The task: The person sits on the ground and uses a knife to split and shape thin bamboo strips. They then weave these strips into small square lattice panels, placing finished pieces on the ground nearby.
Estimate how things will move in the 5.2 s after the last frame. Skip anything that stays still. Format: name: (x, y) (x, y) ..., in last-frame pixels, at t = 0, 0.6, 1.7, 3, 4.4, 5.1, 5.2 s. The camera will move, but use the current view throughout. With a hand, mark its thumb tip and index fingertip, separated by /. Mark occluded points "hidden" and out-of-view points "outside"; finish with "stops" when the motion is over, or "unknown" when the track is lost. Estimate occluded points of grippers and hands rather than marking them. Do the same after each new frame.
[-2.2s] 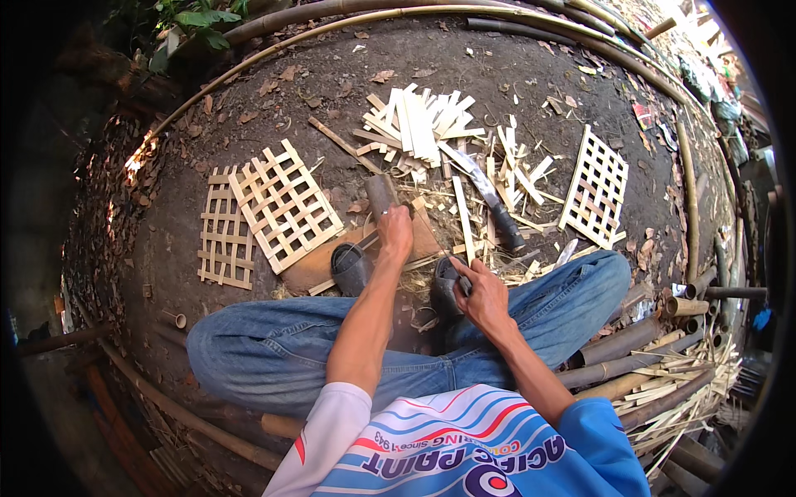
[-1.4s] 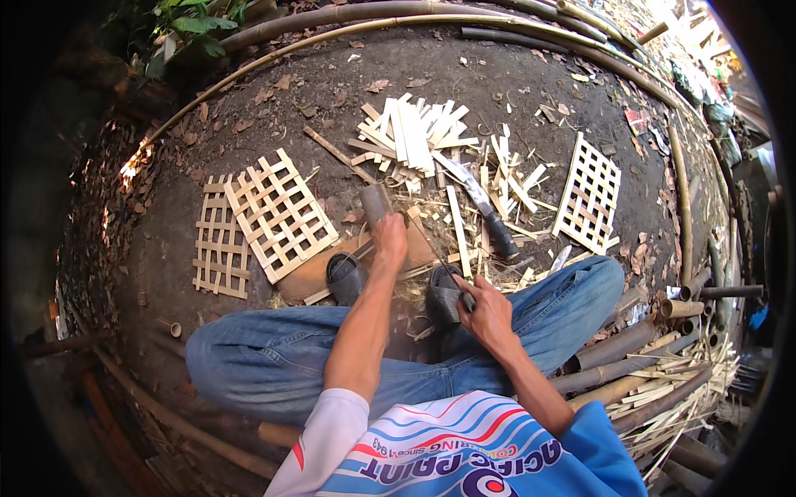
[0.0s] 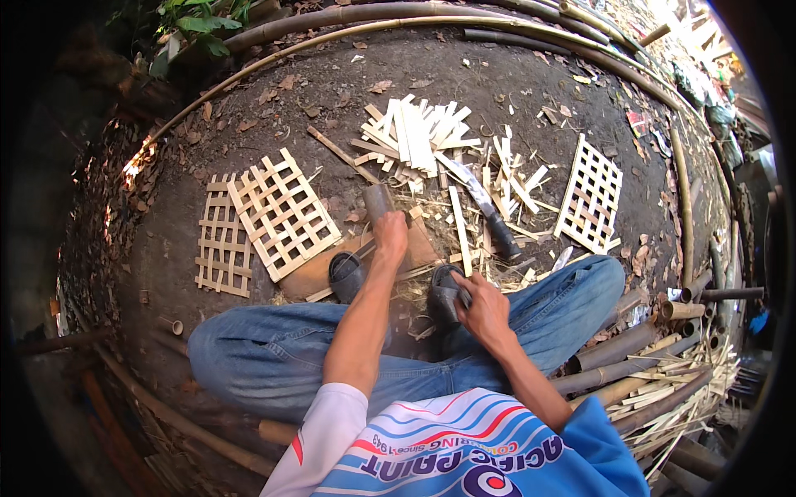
hand saw with dark handle: (444, 262) (432, 240) (432, 241) (448, 271) (431, 238) stops
right hand: (460, 298)/(456, 277) (447, 275)/(444, 254) (447, 277)/(445, 255) (459, 306)/(457, 284) (444, 274)/(443, 256) (442, 273)/(443, 253) (445, 280)/(446, 259)

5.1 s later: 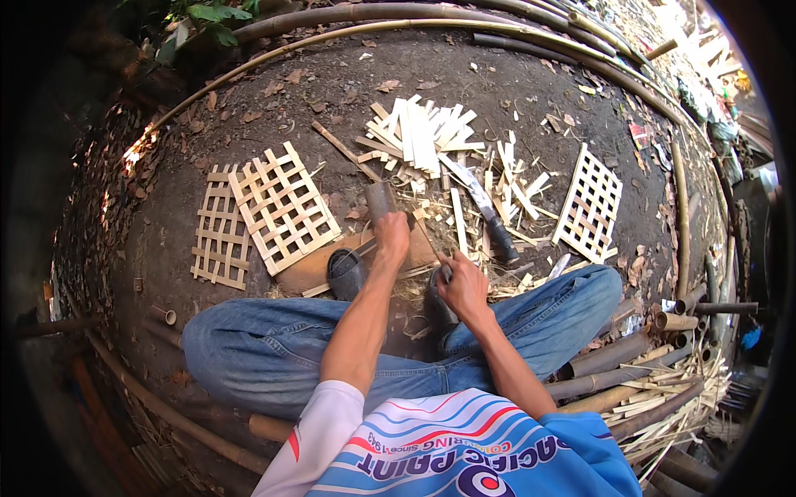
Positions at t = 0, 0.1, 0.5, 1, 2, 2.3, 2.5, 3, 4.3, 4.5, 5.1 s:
hand saw with dark handle: (429, 240) (429, 243) (430, 244) (444, 270) (428, 241) (430, 253) (432, 251) (443, 273) (427, 248) (439, 276) (434, 253)
right hand: (440, 273)/(441, 254) (443, 281)/(444, 260) (444, 281)/(444, 261) (455, 302)/(453, 278) (437, 275)/(440, 257) (439, 286)/(441, 267) (444, 290)/(447, 270) (455, 310)/(458, 290) (442, 295)/(445, 275) (448, 311)/(450, 290) (447, 291)/(449, 272)

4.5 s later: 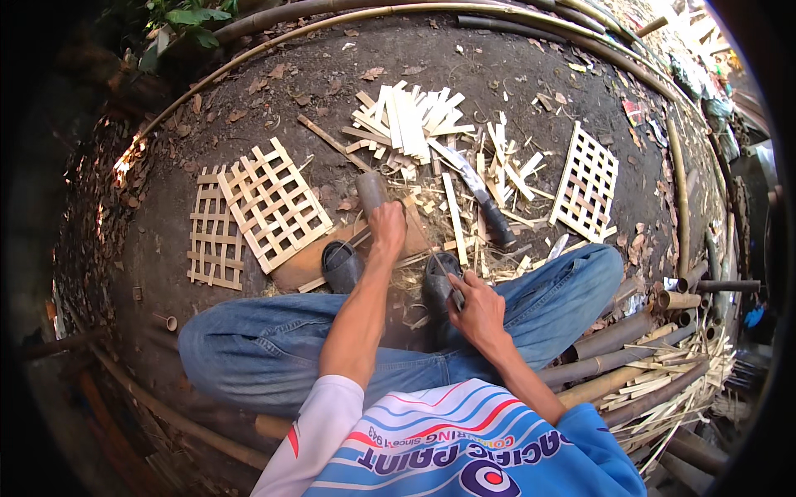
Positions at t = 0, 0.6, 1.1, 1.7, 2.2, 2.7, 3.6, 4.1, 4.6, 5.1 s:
hand saw with dark handle: (437, 260) (430, 237) (443, 259) (429, 233) (438, 254) (428, 231) (437, 250) (437, 253) (461, 193) (443, 200)
left hand: (394, 212)/(395, 215) (394, 207)/(395, 208) (395, 209)/(396, 211) (394, 207)/(396, 210) (394, 208)/(394, 210) (395, 207)/(397, 210) (392, 206)/(394, 207) (392, 207)/(394, 209) (403, 208)/(395, 198) (399, 207)/(388, 195)
right hand: (446, 296)/(448, 274) (445, 275)/(446, 255) (452, 291)/(453, 270) (445, 276)/(445, 256) (450, 288)/(449, 266) (442, 276)/(443, 255) (451, 285)/(450, 262) (448, 284)/(446, 262) (471, 246)/(473, 218) (444, 260)/(454, 241)

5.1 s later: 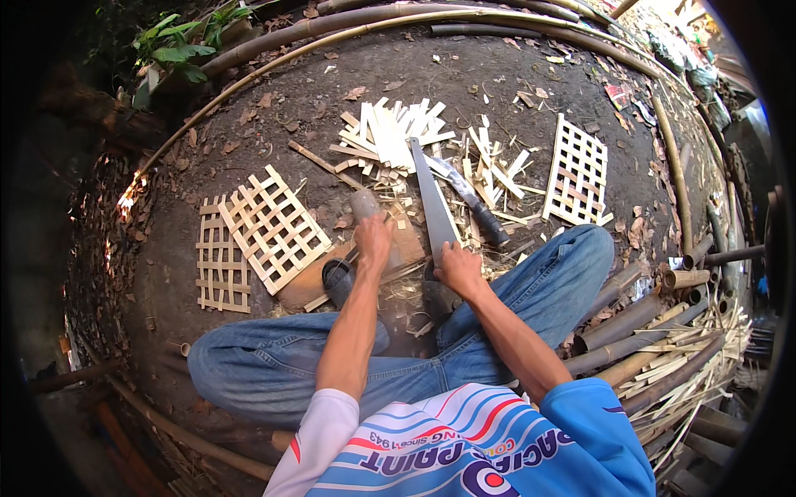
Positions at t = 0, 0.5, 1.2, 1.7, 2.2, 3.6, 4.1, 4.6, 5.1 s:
bunch of thin bamboo strips: (354, 252) (360, 211) (370, 221) (372, 223) (372, 223) (374, 225) (375, 226) (374, 227) (384, 232)
left hand: (393, 222)/(382, 213) (334, 175)/(337, 177) (338, 193)/(345, 192) (339, 192)/(347, 192) (336, 194)/(344, 193) (336, 198)/(343, 198) (337, 198)/(345, 199) (336, 202)/(342, 203) (349, 202)/(352, 205)
right hand: (441, 269)/(449, 250) (428, 241)/(423, 239) (416, 254)/(415, 254) (418, 256)/(418, 253) (419, 255)/(418, 253) (424, 251)/(422, 249) (424, 252)/(422, 250) (429, 244)/(424, 247) (420, 261)/(429, 254)

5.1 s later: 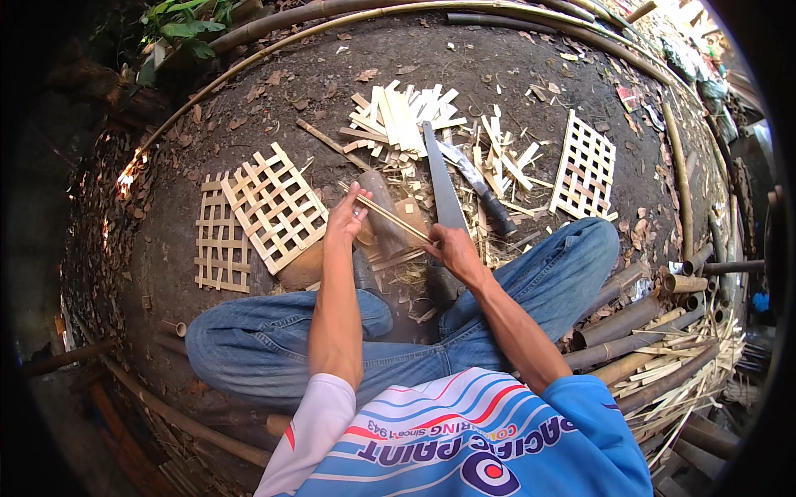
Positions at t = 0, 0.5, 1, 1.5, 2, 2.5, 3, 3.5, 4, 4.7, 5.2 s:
bunch of thin bamboo strips: (389, 215) (397, 208) (399, 196) (412, 203) (408, 200) (409, 201) (406, 201) (406, 199) (381, 198) (378, 182) (384, 190)
left hand: (355, 184)/(357, 187) (371, 177)/(370, 181) (380, 172)/(382, 174) (395, 170)/(391, 172) (400, 171)/(379, 179) (397, 173)/(396, 176) (388, 174)/(391, 176) (391, 167)/(394, 171) (381, 166)/(379, 170) (385, 186)/(376, 183) (398, 191)/(394, 176)
right hand: (425, 246)/(435, 240) (436, 239)/(441, 236) (438, 234)/(447, 235) (435, 240)/(440, 244) (432, 241)/(437, 245) (435, 241)/(438, 245) (437, 240)/(441, 244) (430, 240)/(437, 244) (416, 242)/(431, 232) (425, 232)/(434, 225) (435, 213)/(438, 201)

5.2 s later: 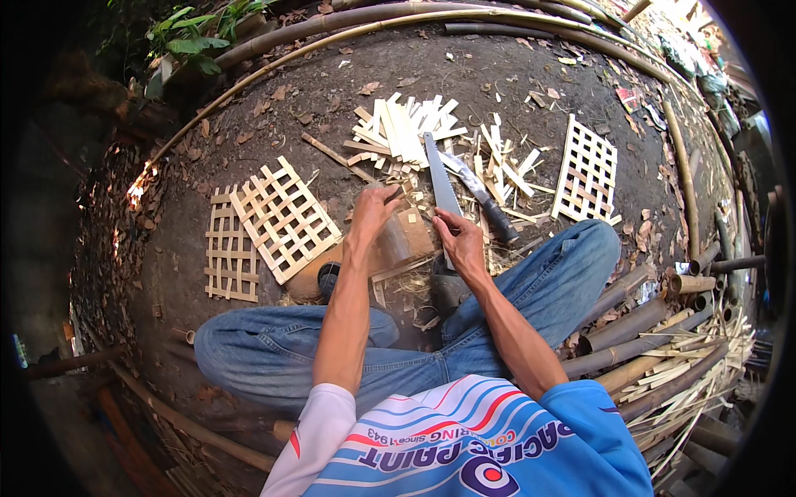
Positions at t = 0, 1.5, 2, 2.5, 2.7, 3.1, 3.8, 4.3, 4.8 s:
hand saw with dark handle: (445, 199) (445, 199) (445, 199) (447, 206) (449, 206) (452, 204) (432, 216) (427, 237) (431, 245)
bunch of thin bamboo strips: (387, 201) (367, 238) stops
left hand: (400, 202)/(395, 187) (401, 224)/(396, 216) (403, 225)/(397, 217) (403, 223)/(397, 216) (405, 225)/(399, 215) (405, 225)/(399, 215) (408, 220)/(402, 216) (397, 218)/(399, 219) (397, 217)/(398, 220)
right hand: (436, 222)/(439, 210) (433, 225)/(442, 204) (436, 231)/(442, 218) (437, 262)/(454, 261) (436, 263)/(459, 253) (459, 255)/(472, 244) (466, 260)/(466, 254) (456, 277)/(453, 265) (460, 293)/(447, 258)

